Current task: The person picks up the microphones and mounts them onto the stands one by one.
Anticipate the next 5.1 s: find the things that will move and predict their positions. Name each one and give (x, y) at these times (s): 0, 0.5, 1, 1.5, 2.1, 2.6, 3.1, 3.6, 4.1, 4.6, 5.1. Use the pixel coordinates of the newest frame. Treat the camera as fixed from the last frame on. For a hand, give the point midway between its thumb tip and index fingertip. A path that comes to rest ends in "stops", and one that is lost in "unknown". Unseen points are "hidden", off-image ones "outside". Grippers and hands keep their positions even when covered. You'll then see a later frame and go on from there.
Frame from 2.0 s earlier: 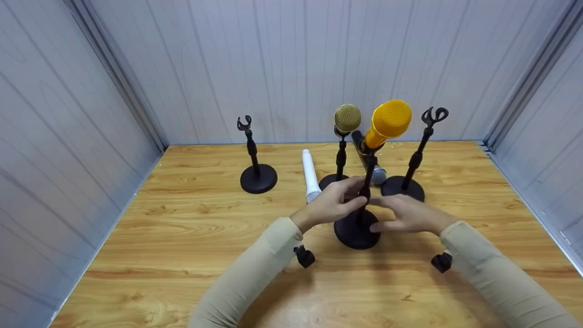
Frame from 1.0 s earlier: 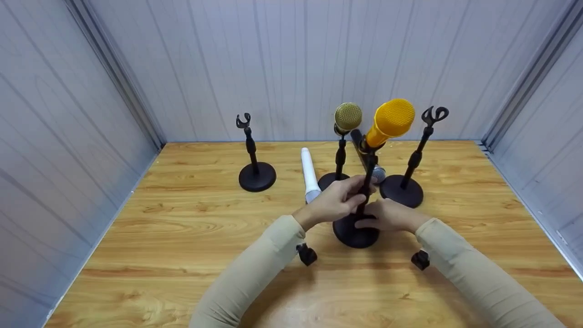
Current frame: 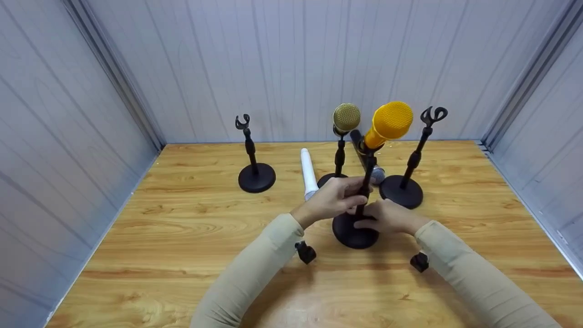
orange microphone: (384, 128) (384, 128) (384, 128) (384, 128) (385, 131) (385, 119) stops
left hand: (367, 190) (369, 191) (369, 193) (369, 194) (370, 189) (369, 185) (374, 176) (374, 184) stops

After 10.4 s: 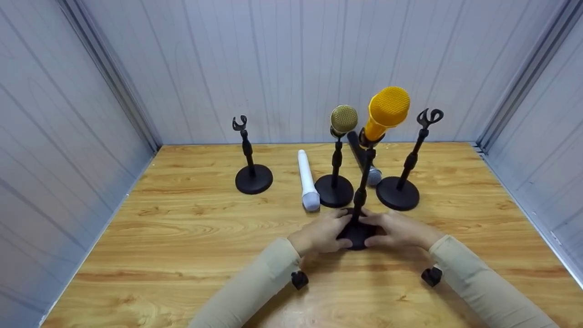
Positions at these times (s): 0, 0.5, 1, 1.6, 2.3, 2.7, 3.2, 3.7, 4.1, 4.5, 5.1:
orange microphone: (383, 115) (394, 104) (378, 91) (369, 82) stops
black microphone stand: (361, 195) (369, 184) (359, 170) (353, 160) stops
gold microphone: (343, 120) (343, 120) (332, 109) (325, 103) stops
black microphone stand: (336, 167) (336, 167) (325, 154) (317, 148) stops
white microphone: (307, 180) (307, 180) (301, 179) (295, 178) stops
left hand: (349, 225) (356, 216) (349, 201) (344, 189) unknown
right hand: (358, 229) (367, 217) (358, 201) (353, 190) (353, 190) (353, 190) (355, 192) (369, 177) (372, 178) (397, 193) (402, 188)

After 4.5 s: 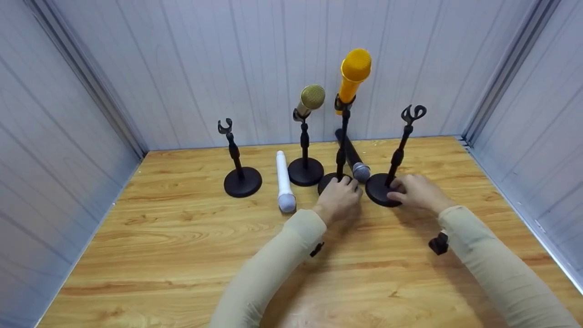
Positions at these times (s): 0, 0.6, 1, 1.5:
left hand: (352, 193) (370, 197) (370, 182) (357, 154)

